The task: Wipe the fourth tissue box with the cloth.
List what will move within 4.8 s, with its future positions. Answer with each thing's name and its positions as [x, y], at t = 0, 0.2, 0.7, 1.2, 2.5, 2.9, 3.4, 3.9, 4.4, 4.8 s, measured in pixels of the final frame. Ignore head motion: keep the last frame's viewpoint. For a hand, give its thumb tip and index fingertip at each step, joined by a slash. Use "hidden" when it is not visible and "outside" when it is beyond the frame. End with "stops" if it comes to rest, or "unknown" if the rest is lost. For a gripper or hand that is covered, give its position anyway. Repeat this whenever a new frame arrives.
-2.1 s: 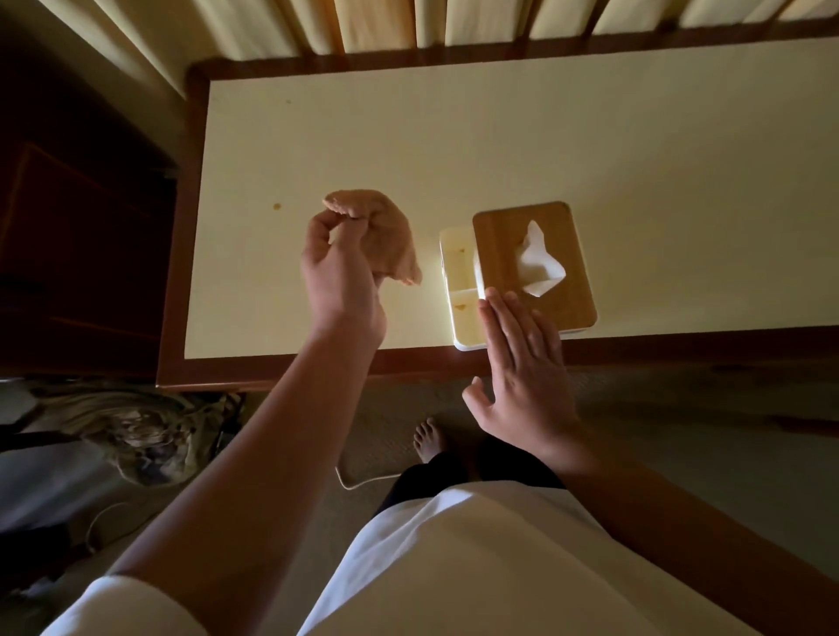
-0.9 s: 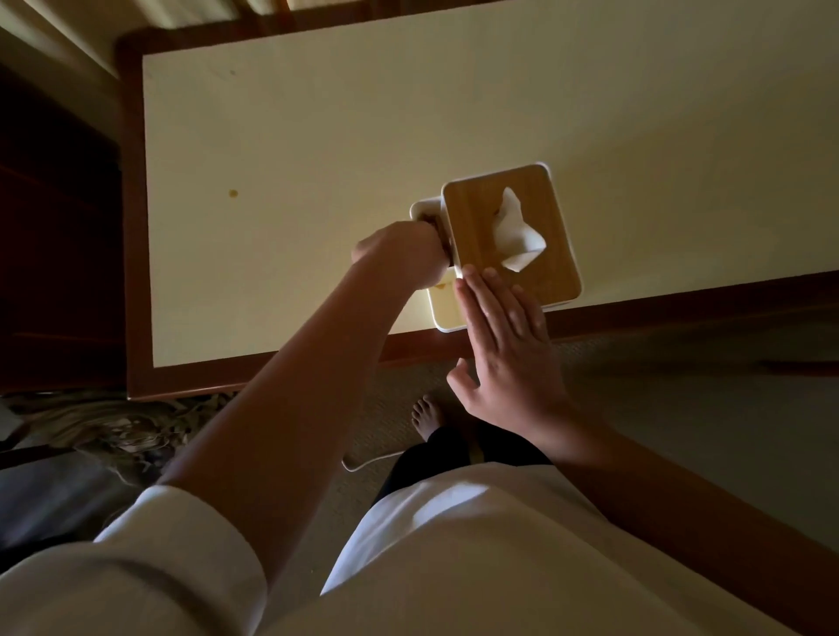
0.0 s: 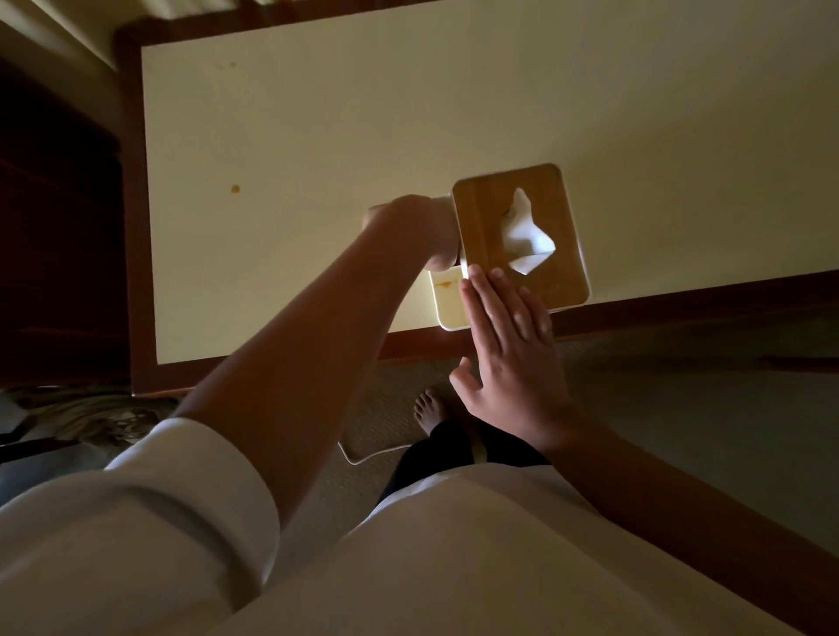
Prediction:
orange cloth: hidden hidden [429, 249] [445, 295] [472, 312] [472, 315] [460, 280] [469, 307] [465, 296] [467, 293]
white tissue box with wooden lid: [511, 245] [511, 247] [515, 252] [512, 253] [529, 257] [528, 255] [527, 256] [524, 255] stops
left hand: [429, 249]/[429, 254] [429, 256]/[426, 259] [410, 214]/[421, 252] [431, 266]/[453, 277] [481, 200]/[499, 286] [483, 280]/[476, 282] [461, 318]/[450, 330] [467, 278]/[459, 279] [476, 295]/[449, 294] [464, 298]/[451, 301]
right hand: [471, 351]/[477, 277] [469, 350]/[477, 276] [477, 351]/[484, 279] [493, 352]/[501, 288] [490, 368]/[506, 289] [498, 366]/[506, 288] [502, 362]/[505, 290] [494, 362]/[509, 286] stops

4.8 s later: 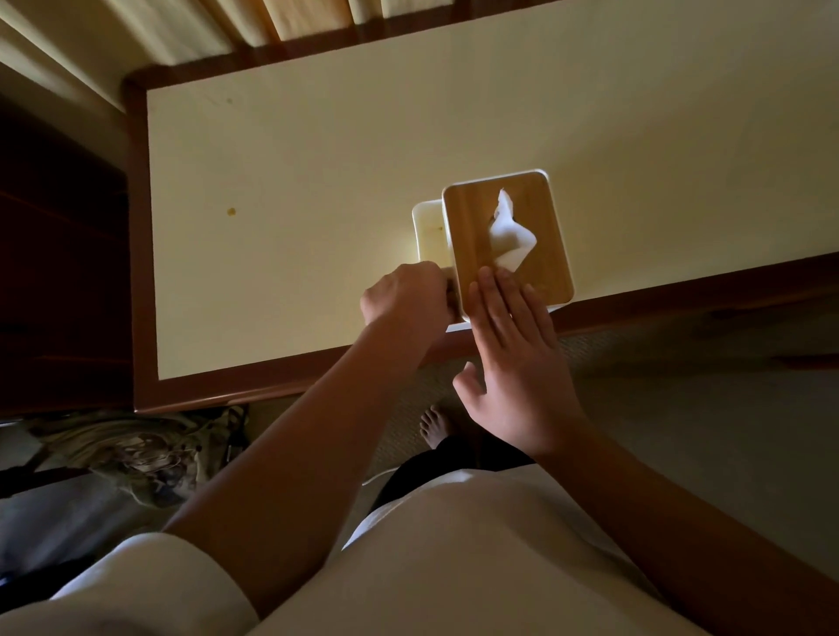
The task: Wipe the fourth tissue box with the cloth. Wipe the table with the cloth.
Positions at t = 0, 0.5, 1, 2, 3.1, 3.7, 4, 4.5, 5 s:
orange cloth: [451, 295] [452, 293] [416, 283] [436, 273] [402, 310] [373, 305] [392, 301] [341, 305] [332, 316]
white tissue box with wooden lid: [497, 248] [499, 246] [499, 249] [501, 250] [498, 246] [482, 246] [481, 233] [475, 241] [475, 241]
left hand: [448, 301]/[435, 303] [443, 302]/[437, 306] [374, 264]/[385, 266] [439, 291]/[431, 268] [391, 265]/[404, 283] [365, 280]/[352, 270] [391, 292]/[374, 263] [333, 314]/[316, 225] [311, 310]/[282, 246]
right hand: [476, 354]/[484, 282] [474, 354]/[485, 282] [481, 355]/[485, 283] [483, 353]/[485, 283] [477, 349]/[485, 279] [475, 315]/[480, 287] [493, 299]/[484, 260] [356, 322]/[358, 258] [342, 325]/[358, 316]

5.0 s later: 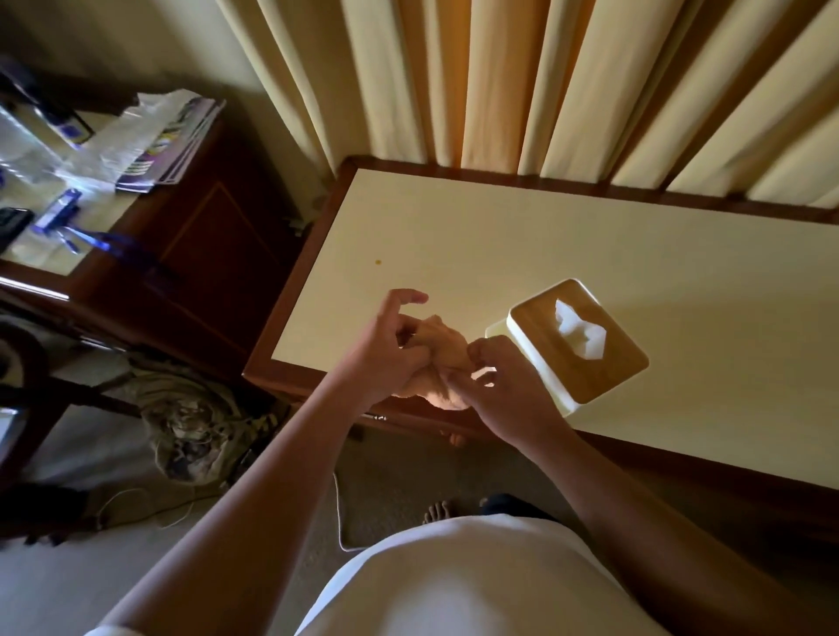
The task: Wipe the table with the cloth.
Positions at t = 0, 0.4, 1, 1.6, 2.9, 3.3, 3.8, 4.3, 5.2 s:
orange cloth: [439, 361] [415, 362] [375, 333] [371, 317] [393, 258] [395, 292] [400, 257] [397, 237] [436, 219]
left hand: [425, 350]/[427, 298] [396, 335]/[404, 333] [345, 311]/[355, 293] [361, 294]/[356, 272] [390, 235]/[385, 213] [390, 268]/[389, 243] [397, 236]/[394, 213] [396, 214]/[390, 195] [432, 196]/[435, 184]
right hand: [445, 370]/[459, 369] [442, 341]/[457, 332] [394, 325]/[404, 305] [392, 305]/[413, 281] [395, 303]/[416, 275] [395, 303]/[413, 275] [395, 299]/[416, 272] [414, 225]/[431, 209] [417, 228]/[439, 212]

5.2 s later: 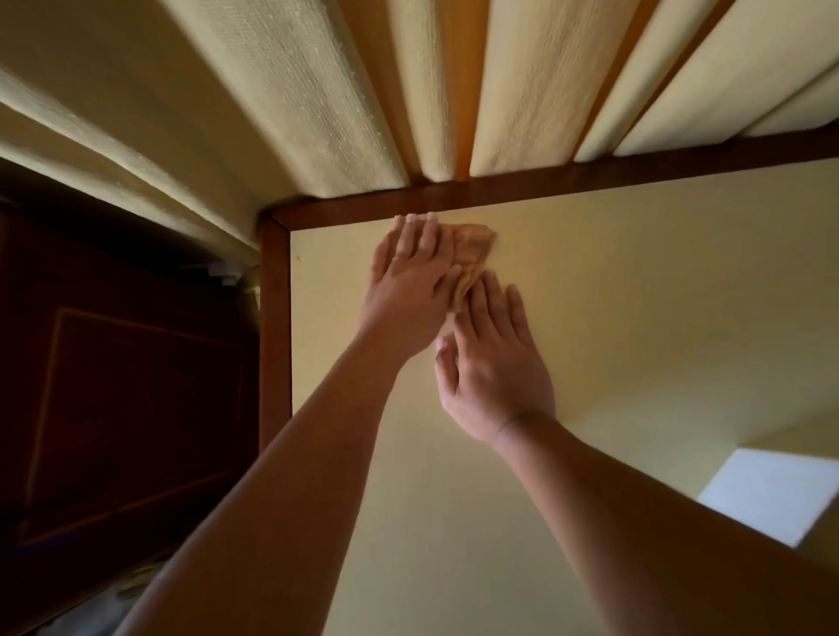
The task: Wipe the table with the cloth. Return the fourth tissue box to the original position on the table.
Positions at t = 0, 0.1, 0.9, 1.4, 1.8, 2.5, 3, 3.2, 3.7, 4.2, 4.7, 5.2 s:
orange cloth: [446, 262] [431, 257] [371, 307] [409, 272] [427, 332] [504, 558] [538, 616] [519, 627] stops
white tissue box with wooden lid: [780, 496] [780, 496] [780, 496] [780, 496] [780, 496] [780, 496] [780, 496] [780, 496] [775, 501] [723, 493] [494, 386] [345, 277]
left hand: [453, 265]/[439, 224] [438, 255]/[421, 215] [376, 316]/[361, 273] [417, 276]/[399, 235] [417, 351]/[402, 298] [492, 626]/[479, 559] outside/[547, 596] outside/[685, 573] outside/[804, 511] [786, 620]/[754, 602] [457, 481]/[431, 447] [286, 316]/[260, 295]
right hand: [448, 336]/[470, 284] [450, 334]/[473, 281] [448, 337]/[472, 282] [443, 339]/[466, 281] [454, 379]/[444, 340] outside/[551, 578] outside outside outside outside [566, 466]/[545, 403] [368, 269]/[365, 216]

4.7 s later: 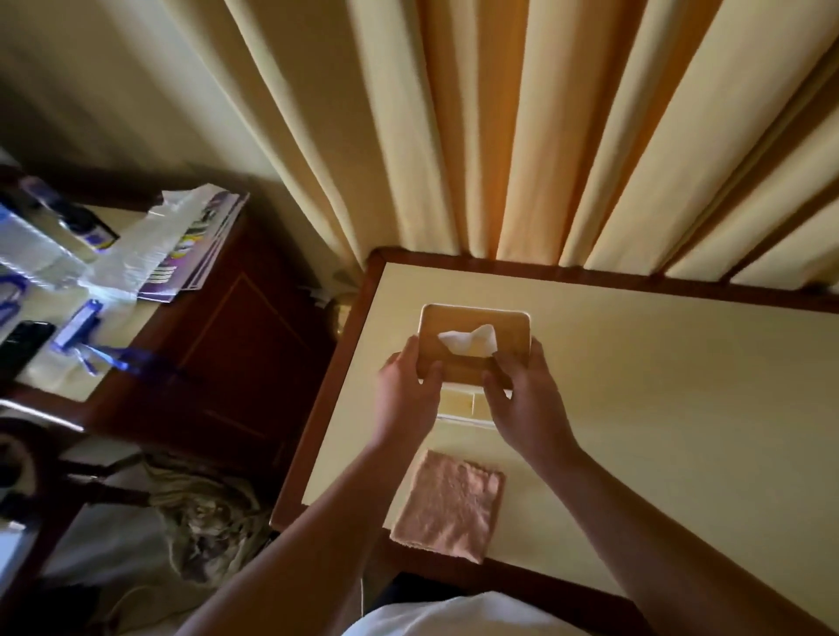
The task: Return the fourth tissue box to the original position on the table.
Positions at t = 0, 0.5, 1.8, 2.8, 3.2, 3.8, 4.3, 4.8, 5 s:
orange cloth: [448, 506] [448, 506] [448, 506] [450, 495] [453, 490] [520, 487] [710, 522] [770, 546] [749, 549]
white tissue box with wooden lid: [472, 359] [412, 290] [399, 277] stops
left hand: [435, 362]/[428, 348] [379, 284]/[370, 273] [444, 437]/[442, 398] [434, 539]/[454, 488] [427, 526]/[456, 486] [497, 534]/[523, 511] [681, 572]/[716, 536] [794, 576]/[789, 520] [789, 583]/[754, 523]
right hand: [488, 371]/[488, 345] [424, 275]/[431, 253] [482, 462]/[488, 425] [467, 570]/[467, 512] [465, 551]/[466, 513] [564, 560]/[554, 529] [791, 623]/[766, 571] outside outside/[833, 541]

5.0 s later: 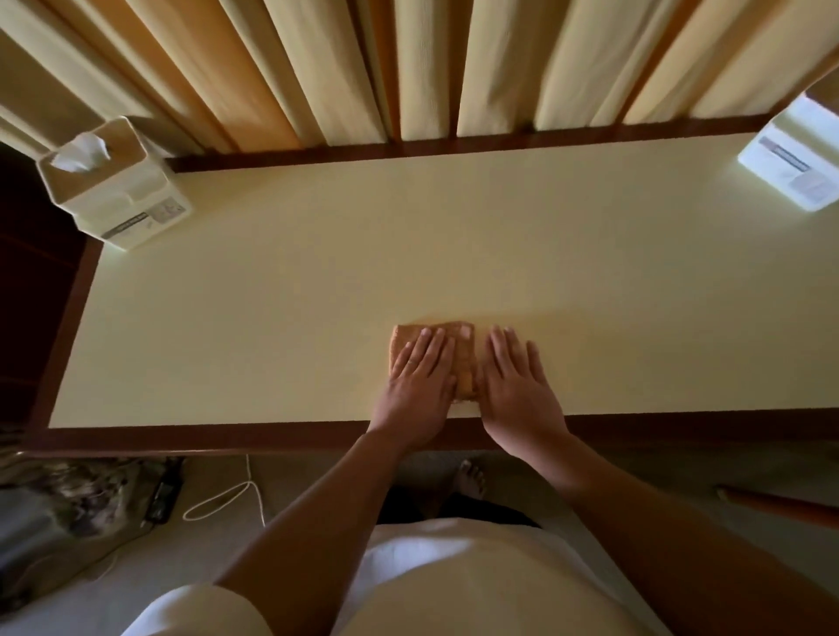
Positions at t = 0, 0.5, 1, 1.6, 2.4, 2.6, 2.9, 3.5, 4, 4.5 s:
orange cloth: [434, 359] [306, 358] [300, 350] [314, 313] [470, 352] [524, 339] [537, 371] [642, 316] [672, 311] [669, 317]
left hand: [451, 375]/[444, 339] [323, 369]/[311, 333] [314, 364]/[315, 330] [331, 326]/[331, 298] [483, 373]/[488, 340] [535, 359]/[542, 325] [544, 396]/[549, 359] [651, 337]/[653, 302] [682, 334]/[675, 302] [678, 341]/[672, 308]
right hand: [486, 380]/[490, 336] [395, 368]/[411, 328] [397, 365]/[412, 325] [398, 366]/[411, 323] [558, 385]/[592, 356] [564, 388]/[594, 358] [614, 391]/[652, 364] [678, 392]/[711, 365] [686, 392]/[728, 363] [686, 391]/[726, 362]

